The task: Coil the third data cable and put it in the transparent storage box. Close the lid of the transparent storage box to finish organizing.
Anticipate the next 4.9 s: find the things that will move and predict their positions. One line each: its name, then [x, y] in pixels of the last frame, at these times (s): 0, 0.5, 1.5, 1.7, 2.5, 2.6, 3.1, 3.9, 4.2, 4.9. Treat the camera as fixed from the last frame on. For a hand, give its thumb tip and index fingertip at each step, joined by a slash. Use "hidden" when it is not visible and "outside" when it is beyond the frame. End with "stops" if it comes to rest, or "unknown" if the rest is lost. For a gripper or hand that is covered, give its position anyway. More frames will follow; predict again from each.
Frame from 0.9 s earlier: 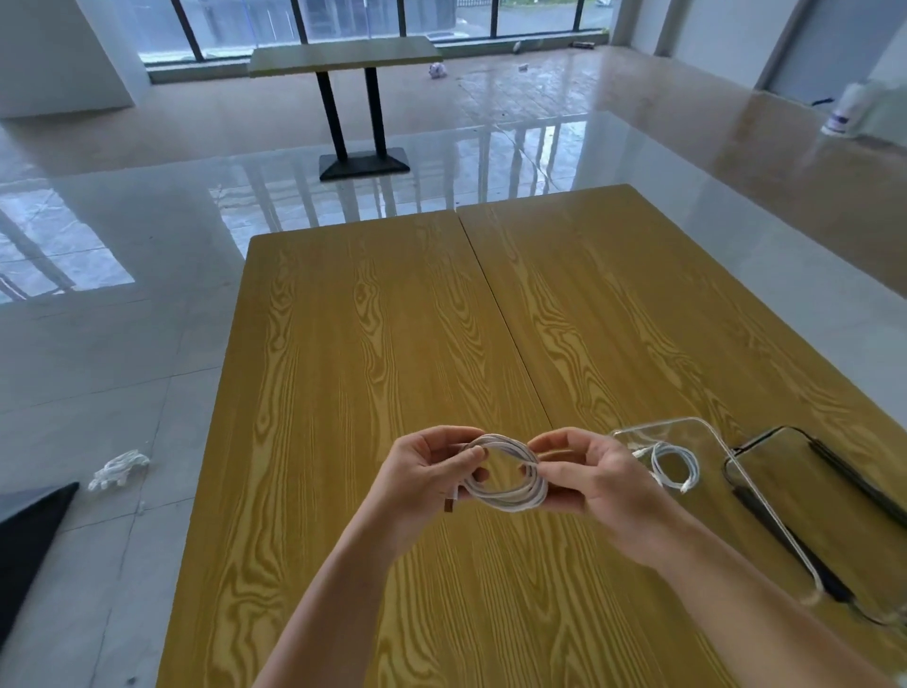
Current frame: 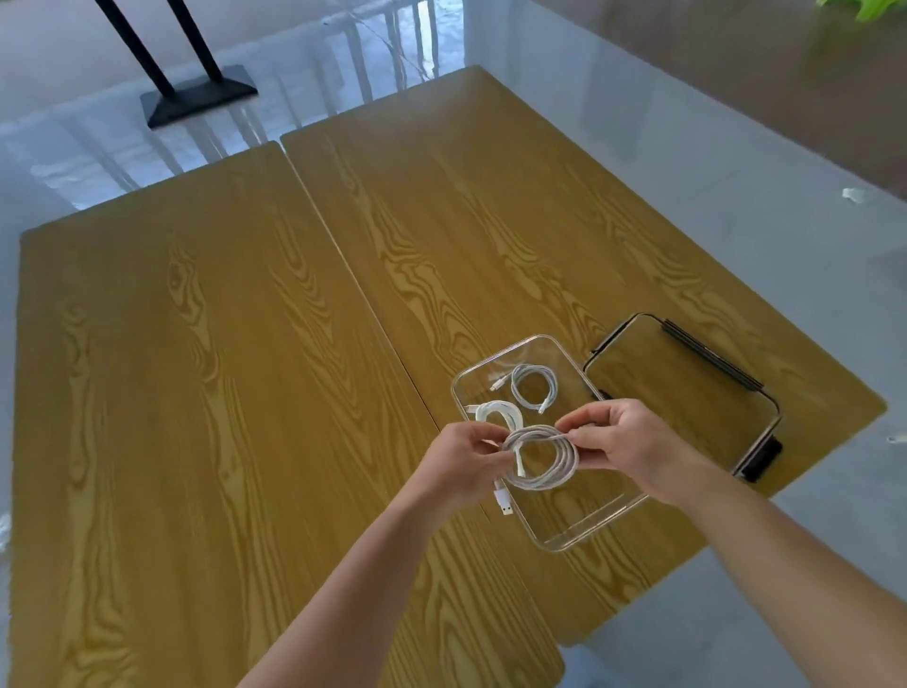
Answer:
coiled pale pinkish-white USB cable: [539, 458] [567, 474] stops
transparent box lid with black latches: [680, 399] [680, 399] [680, 399] [680, 399] [680, 399] [680, 399] [680, 399] [675, 398] [673, 399] [696, 371]
left hand: [517, 454]/[522, 442] [533, 475]/[548, 474] [531, 464]/[543, 465] [532, 464]/[544, 463] [540, 448]/[549, 459] [550, 437]/[552, 453] [583, 324]/[591, 333] [629, 323]/[622, 322] [622, 326]/[614, 334] [630, 290]/[629, 305]
right hand: [570, 438]/[559, 437] [582, 436]/[571, 440] [600, 459]/[609, 419] [595, 473]/[584, 457] [603, 452]/[590, 456] [618, 446]/[597, 452] [748, 422]/[722, 420] [780, 448]/[785, 447] [763, 434]/[767, 437] [795, 411]/[792, 413]

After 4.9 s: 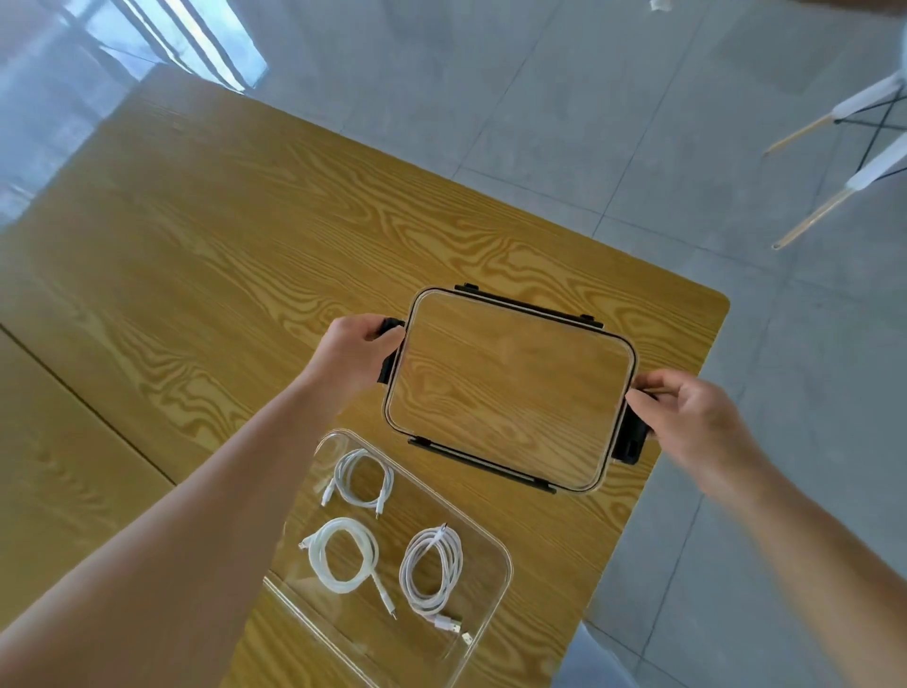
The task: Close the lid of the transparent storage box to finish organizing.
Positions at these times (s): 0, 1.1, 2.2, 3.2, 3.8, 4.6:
transparent box lid with black latches: [510, 390] [400, 456] [362, 576] [375, 575] [378, 570] [379, 569]
left hand: [399, 330]/[407, 347] [179, 424]/[226, 423] [245, 507]/[248, 465] [282, 491]/[283, 467] [280, 486]/[268, 451] [278, 482]/[292, 469]
right hand: [625, 391]/[622, 395] [553, 461]/[565, 486] [484, 638]/[498, 608] [475, 645]/[490, 632] [475, 646]/[509, 648] [469, 633]/[481, 647]

